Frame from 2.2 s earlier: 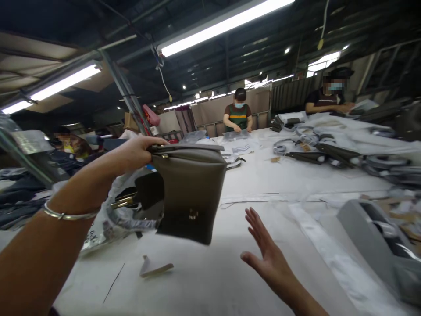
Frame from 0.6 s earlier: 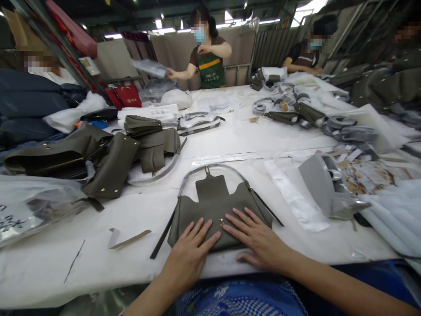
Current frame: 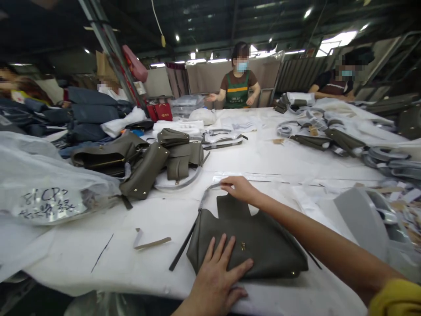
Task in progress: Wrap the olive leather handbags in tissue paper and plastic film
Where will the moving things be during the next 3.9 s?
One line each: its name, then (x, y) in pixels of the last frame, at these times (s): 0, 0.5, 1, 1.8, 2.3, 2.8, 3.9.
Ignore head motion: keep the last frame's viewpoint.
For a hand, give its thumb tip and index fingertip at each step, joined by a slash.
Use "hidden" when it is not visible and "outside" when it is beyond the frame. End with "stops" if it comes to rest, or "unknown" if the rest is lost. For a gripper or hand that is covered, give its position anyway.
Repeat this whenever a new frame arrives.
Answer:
olive leather handbag: (245, 241) (239, 238) (241, 240) (233, 237) (238, 244) (231, 236) (235, 236)
left hand: (245, 296)/(252, 262) (240, 270)/(250, 259) (247, 288)/(249, 258) (247, 290)/(248, 257) (244, 289)/(247, 258) (243, 285)/(246, 261) (257, 307)/(263, 292)
right hand: (222, 188)/(219, 184) (209, 169)/(211, 167) (217, 160)/(217, 164) (181, 194)/(181, 189) (204, 186)/(198, 188) unknown

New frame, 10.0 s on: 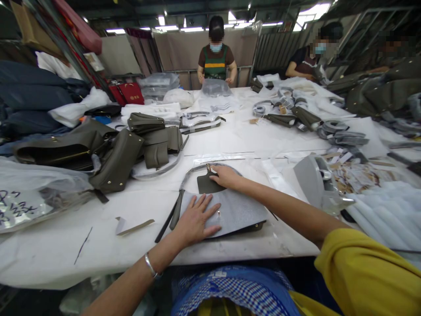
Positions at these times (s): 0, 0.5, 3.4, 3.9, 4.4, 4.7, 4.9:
white foam roll: hidden hidden hidden hidden (358, 299) (249, 245) (234, 236)
right hand: (211, 177)/(209, 171) (223, 202)/(211, 203) (370, 219)/(363, 213) outside outside/(387, 310) (267, 252)/(254, 240) (240, 241)/(235, 232)

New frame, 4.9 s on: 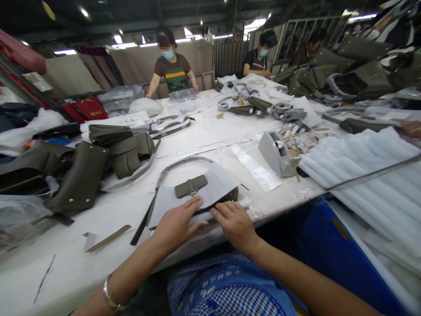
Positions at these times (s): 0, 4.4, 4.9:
white tissue paper sheet: (196, 195) (184, 204) (184, 207)
flat white foam pad: hidden (235, 183) (195, 198)
right hand: (216, 215)/(211, 209) (255, 205)/(238, 183) (203, 207)/(189, 204)

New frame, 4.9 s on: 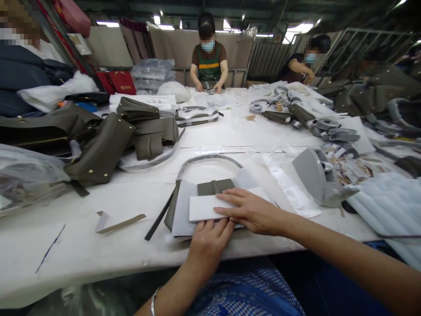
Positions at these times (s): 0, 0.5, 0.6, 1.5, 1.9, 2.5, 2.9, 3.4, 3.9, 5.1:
olive leather handbag: (214, 200) (215, 200) (215, 200) (224, 202) (220, 202) (218, 207) (219, 207) (223, 190) (222, 189) (217, 203)
white tissue paper sheet: (207, 212) (211, 212) (212, 212) (220, 212) (220, 214) (218, 216) (219, 217) (200, 195) (200, 192) (217, 209)
flat white foam pad: (224, 205) (220, 206) (221, 206) (223, 211) (221, 208) (222, 207) (220, 205) (197, 199) (197, 196) (216, 198)
left hand: (226, 229)/(234, 218) (227, 231)/(232, 222) (226, 233)/(232, 222) (229, 224)/(239, 206) (233, 226)/(239, 206) (232, 225)/(237, 205) (229, 226)/(236, 206) (207, 212)/(205, 189) (207, 211)/(204, 188) (212, 217)/(231, 198)
right hand: (232, 220)/(215, 211) (225, 222)/(211, 212) (226, 224)/(211, 212) (266, 224)/(259, 221) outside (266, 220)/(272, 233) (272, 222)/(263, 215) (265, 190)/(256, 185) (256, 194)/(251, 196) unknown

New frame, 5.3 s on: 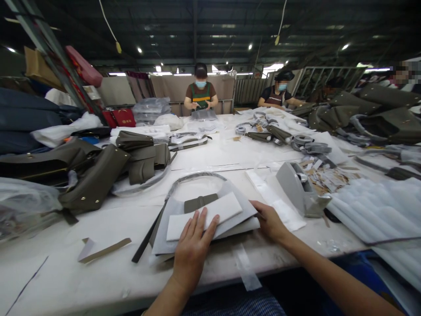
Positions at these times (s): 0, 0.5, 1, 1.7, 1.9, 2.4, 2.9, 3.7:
white tissue paper sheet: (203, 226) (198, 231) (194, 232) (199, 231) (199, 231) (200, 230) (198, 232) (196, 233)
flat white foam pad: (205, 217) (199, 222) stops
clear plastic film strip: (243, 262) (246, 266) (246, 266) (246, 264) (244, 261) (231, 220) (230, 214) (235, 229)
left hand: (204, 233)/(217, 216) (205, 238)/(215, 222) (221, 243)/(225, 224) (218, 240)/(224, 224) (218, 240)/(224, 224) (217, 240)/(225, 223) (214, 237)/(222, 218) (224, 244)/(231, 227)
right hand: (253, 208)/(245, 202) (230, 237)/(218, 217) (220, 213)/(217, 210) (211, 186)/(216, 187) (213, 180)/(215, 182) (216, 181)/(211, 181) (237, 226)/(221, 222) (218, 203)/(214, 203)

